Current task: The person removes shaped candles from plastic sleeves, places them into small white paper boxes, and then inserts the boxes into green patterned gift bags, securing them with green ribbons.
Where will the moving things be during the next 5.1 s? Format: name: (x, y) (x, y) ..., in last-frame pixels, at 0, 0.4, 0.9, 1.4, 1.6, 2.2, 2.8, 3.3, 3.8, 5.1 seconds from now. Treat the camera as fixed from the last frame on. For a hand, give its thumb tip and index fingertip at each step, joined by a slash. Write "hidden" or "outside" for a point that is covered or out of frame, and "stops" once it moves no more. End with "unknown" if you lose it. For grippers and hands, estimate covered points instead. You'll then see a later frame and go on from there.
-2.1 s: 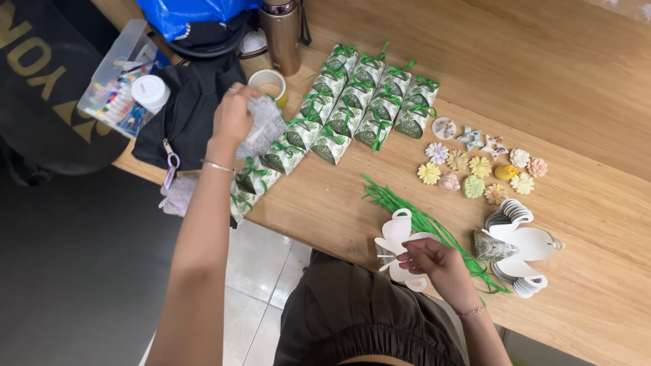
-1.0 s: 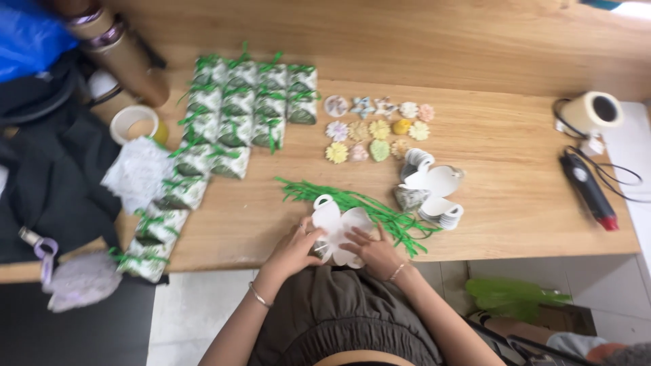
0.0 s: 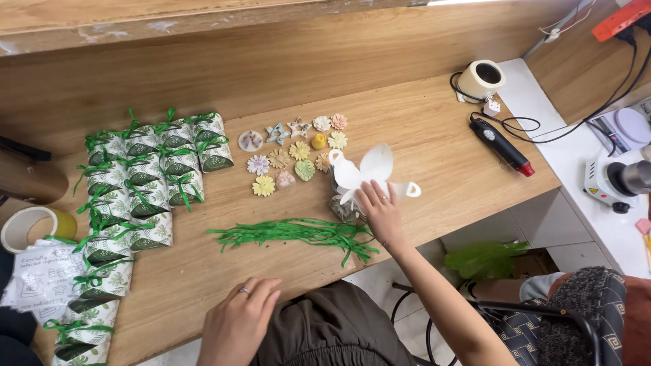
unfolded white paper box blank: (366, 182) (363, 193) (338, 180) stops
green patterned gift box: (80, 354) (80, 354) (80, 354) outside (87, 361) (220, 259) (261, 237) (262, 248) (261, 250) (261, 256)
green ribbon: outside outside outside outside outside (186, 273) (242, 238) (231, 242) (232, 242) (242, 242)
left hand: (276, 295)/(277, 280) (265, 293)/(263, 282) (185, 338)/(161, 328) outside/(39, 356) outside/(64, 359) (213, 260)/(210, 255) (257, 243)/(250, 235) (260, 245)/(254, 244) (261, 240)/(259, 244) (261, 246)/(256, 240)
right hand: (364, 204)/(360, 189) (358, 223)/(346, 197) (344, 210)/(328, 200) (269, 255)/(259, 251) (257, 271)/(247, 267) (260, 266)/(250, 258) (278, 231)/(280, 228) (275, 192)/(268, 176) (258, 237)/(262, 234) (268, 246)/(272, 236)

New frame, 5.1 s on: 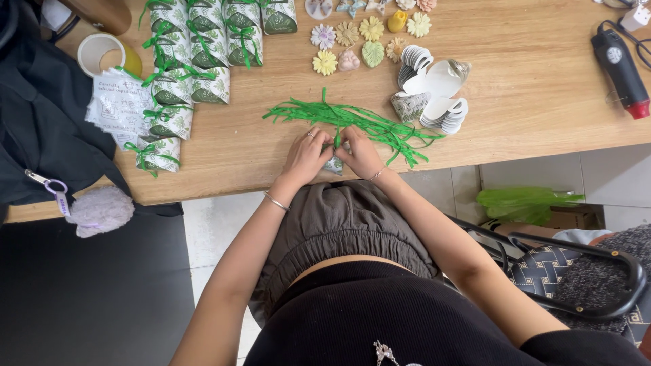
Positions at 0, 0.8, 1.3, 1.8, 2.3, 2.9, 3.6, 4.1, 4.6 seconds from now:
green patterned gift box: (334, 160) (330, 154) (322, 151) (327, 153) (329, 153) (319, 153) (319, 153) (319, 153) (326, 153)
green ribbon: (337, 140) (332, 143) (323, 141) (327, 139) (328, 136) (338, 140) (360, 118) (357, 114) hidden
left hand: (332, 149)/(328, 142) (330, 142)/(331, 137) (306, 125)/(309, 135) (325, 141)/(320, 139) (324, 140)/(320, 142) (285, 119)/(294, 133) (310, 116)/(318, 121) (309, 99)/(303, 90) (333, 174)/(311, 128)
right hand: (338, 150)/(344, 141) (339, 146)/(338, 136) (338, 147)/(336, 140) (332, 147)/(329, 138) (333, 140)/(335, 138) (385, 113)/(380, 117) (405, 127)/(406, 126) (406, 130)/(412, 128) (331, 168)/(315, 127)

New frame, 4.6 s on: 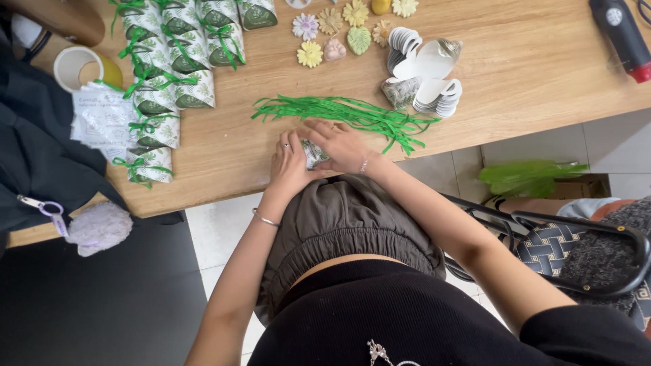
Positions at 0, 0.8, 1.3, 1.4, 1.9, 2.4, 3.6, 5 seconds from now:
green patterned gift box: (314, 154) (318, 152) (309, 149) (309, 150) (312, 149) (305, 154) (316, 173) (316, 173)
left hand: (324, 174)/(296, 130) (328, 168)/(315, 130) (315, 166)/(290, 127) (311, 154)/(293, 129) (309, 148)/(299, 134) (311, 148)/(298, 142) (314, 144)/(286, 114) (295, 117)/(295, 107)
right hand: (320, 169)/(299, 129) (326, 137)/(325, 130) (344, 131)/(342, 122) (332, 136)/(330, 135) (323, 139)/(328, 139) (318, 143)/(323, 143) (316, 143)/(312, 125) (333, 137)/(314, 124)

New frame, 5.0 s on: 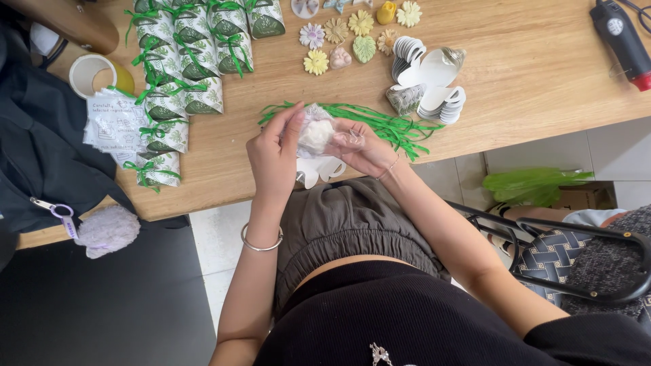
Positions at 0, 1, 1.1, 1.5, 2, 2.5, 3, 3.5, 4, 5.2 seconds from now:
white shaped candle: (317, 133) (353, 95) (353, 95) (324, 118) (325, 130) (336, 133) (330, 128) (338, 134) (349, 134) (337, 120)
clear printed plastic sleeve: (314, 130) (280, 140) (274, 181) (312, 191) (310, 195) (311, 200) (309, 193) (317, 181) (328, 183) (322, 180)
left hand: (301, 116)/(301, 107) (256, 132)/(267, 121) (251, 140)/(267, 143) (340, 138)/(316, 99) (341, 150)/(320, 115) (348, 158)/(331, 100) (339, 147)/(325, 106) (343, 149)/(330, 114) (359, 153)/(340, 115) (349, 140)/(324, 105)
right hand: (338, 136)/(319, 125) (376, 96)/(359, 86) (378, 95)/(361, 89) (350, 114)/(337, 112) (340, 113)/(326, 108) (355, 106)/(338, 109) (367, 95)/(331, 98) (367, 102)/(334, 96) (365, 99)/(320, 103) (382, 88)/(331, 91)

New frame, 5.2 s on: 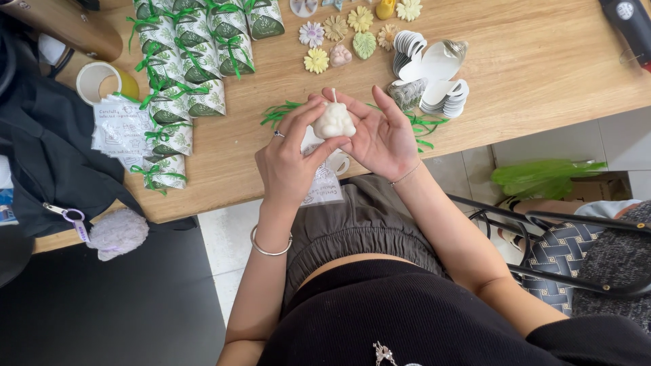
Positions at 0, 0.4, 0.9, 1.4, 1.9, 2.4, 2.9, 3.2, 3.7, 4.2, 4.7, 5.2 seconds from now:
white shaped candle: (334, 121) (327, 114) (333, 121) (331, 146) (341, 141) (339, 133) (321, 128) (331, 117) (329, 129) (330, 126) (332, 123) (324, 121)
clear printed plastic sleeve: (321, 181) (323, 181) (313, 195) (305, 206) (301, 203) (310, 203) (309, 201) (299, 195) (302, 182) (302, 190) (300, 193) (306, 194)
left hand: (347, 140)/(320, 107) (333, 125)/(312, 101) (310, 118)/(326, 132) (304, 116)/(343, 136) (327, 125)/(352, 139) (339, 144)/(341, 127) (324, 134)/(312, 132) (331, 137)/(302, 113) (326, 104)/(325, 114) (331, 121)/(330, 110) (331, 123)/(321, 87) (341, 139)/(323, 95)
right hand: (379, 87)/(328, 92) (367, 99)/(331, 87) (334, 124)/(324, 103) (330, 144)/(324, 126) (343, 126)/(345, 92) (341, 129)/(342, 114) (335, 141)/(324, 124) (353, 120)/(337, 110) (351, 124)/(337, 122) (353, 122)/(338, 120) (357, 118)/(340, 115) (350, 118)/(344, 99)

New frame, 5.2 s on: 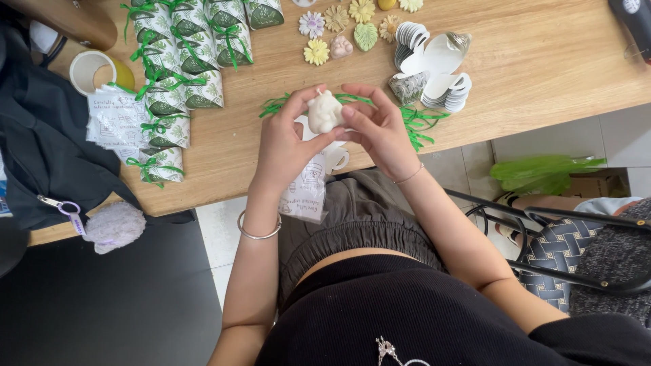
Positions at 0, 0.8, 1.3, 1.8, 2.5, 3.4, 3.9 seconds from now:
white shaped candle: (324, 113) (327, 107) (329, 106) (325, 105) (329, 107) (337, 105) (357, 94)
clear printed plastic sleeve: (305, 187) (322, 180) (320, 178) (320, 176) (321, 182) (313, 196) (316, 192)
left hand: (341, 132)/(323, 87) (344, 124)/(319, 81) (334, 120)/(328, 79) (334, 120)/(320, 78) (342, 121)/(327, 79) (346, 128)/(327, 77) (342, 119)/(329, 80)
right hand: (350, 111)/(345, 90) (348, 106)/(344, 88) (347, 112)/(347, 86) (341, 117)/(341, 96) (344, 116)/(342, 93) (359, 101)/(347, 86) (369, 96)/(346, 99)

